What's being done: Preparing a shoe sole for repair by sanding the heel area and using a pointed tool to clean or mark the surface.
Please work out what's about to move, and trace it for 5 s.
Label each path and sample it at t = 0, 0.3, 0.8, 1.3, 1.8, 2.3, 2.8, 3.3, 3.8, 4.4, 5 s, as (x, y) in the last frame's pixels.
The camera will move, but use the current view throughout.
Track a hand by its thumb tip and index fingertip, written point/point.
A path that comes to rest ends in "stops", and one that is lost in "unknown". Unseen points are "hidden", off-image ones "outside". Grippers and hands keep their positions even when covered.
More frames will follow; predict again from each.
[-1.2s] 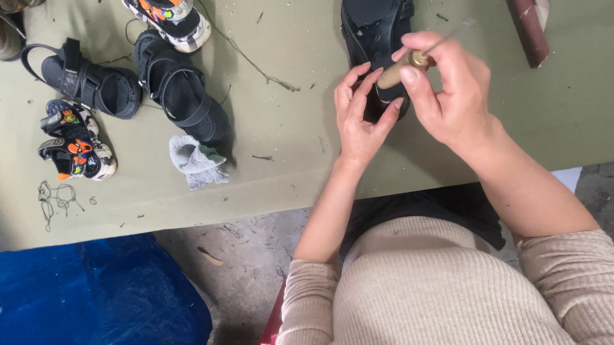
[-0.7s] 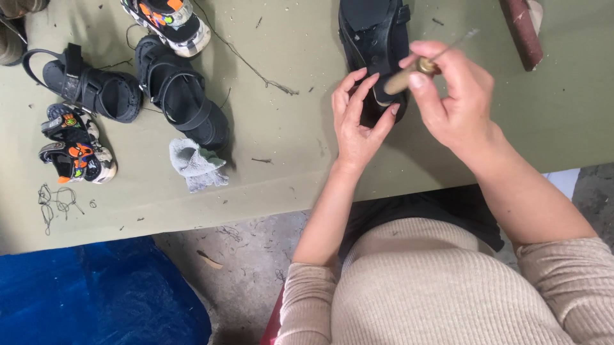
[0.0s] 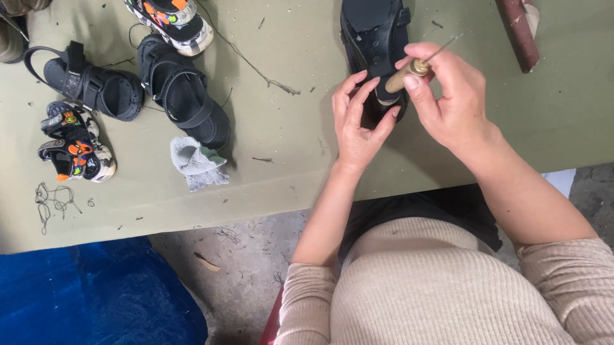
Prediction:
black heeled shoe: (375, 44) (375, 43) (376, 43) (376, 40) (375, 35) (376, 33) (376, 34) (374, 35) (372, 34) (379, 30) (380, 34)
wooden-handled awl: (417, 68) (416, 65) (412, 71) (470, 27) (432, 35) (416, 49) (420, 49) (416, 53) (400, 51) (434, 45) (426, 59)
left hand: (396, 104)/(376, 81) (396, 105)/(375, 81) (397, 105)/(378, 82) (403, 107)/(384, 82) (410, 108)/(396, 85) (414, 111)/(397, 84) (413, 112)/(395, 84) (412, 114)/(393, 84) (407, 115)/(387, 85) (377, 98)/(370, 70) (379, 97)/(369, 72)
right hand: (414, 74)/(414, 52) (411, 73)/(409, 54) (407, 76)/(408, 58) (460, 35)/(466, 8) (426, 42)/outside (421, 59)/(408, 37) (428, 54)/(411, 36) (422, 59)/(406, 44) (408, 58)/(392, 47) (436, 52)/(425, 36) (427, 65)/(417, 49)

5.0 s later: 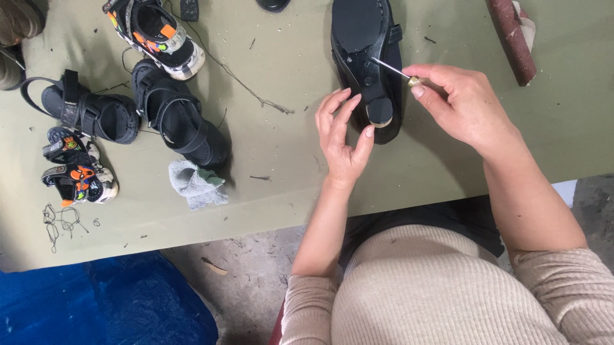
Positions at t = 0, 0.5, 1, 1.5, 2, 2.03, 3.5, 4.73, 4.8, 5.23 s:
black heeled shoe: (366, 62) (365, 64) (366, 64) (365, 62) (368, 55) (368, 55) (365, 58) (231, 64) (219, 52) (216, 8)
wooden-handled awl: (415, 81) (411, 85) (411, 88) (423, 66) (420, 38) (419, 37) (420, 48) stops
left hand: (368, 124)/(357, 99) (370, 126)/(356, 101) (371, 125)/(357, 100) (361, 120)/(346, 90) (336, 68)/(337, 46) (336, 68)/(338, 46) (402, 132)/(347, 95) (271, 116)/(213, 107) (253, 95)/(199, 87) outside
right hand: (416, 88)/(406, 72) (413, 92)/(401, 77) (412, 93)/(401, 80) (423, 75)/(413, 57) (423, 49)/(414, 23) (423, 48)/(414, 23) (403, 91)/(391, 84) (340, 133)/(324, 120) (350, 129)/(335, 120) (400, 113)/(382, 108)

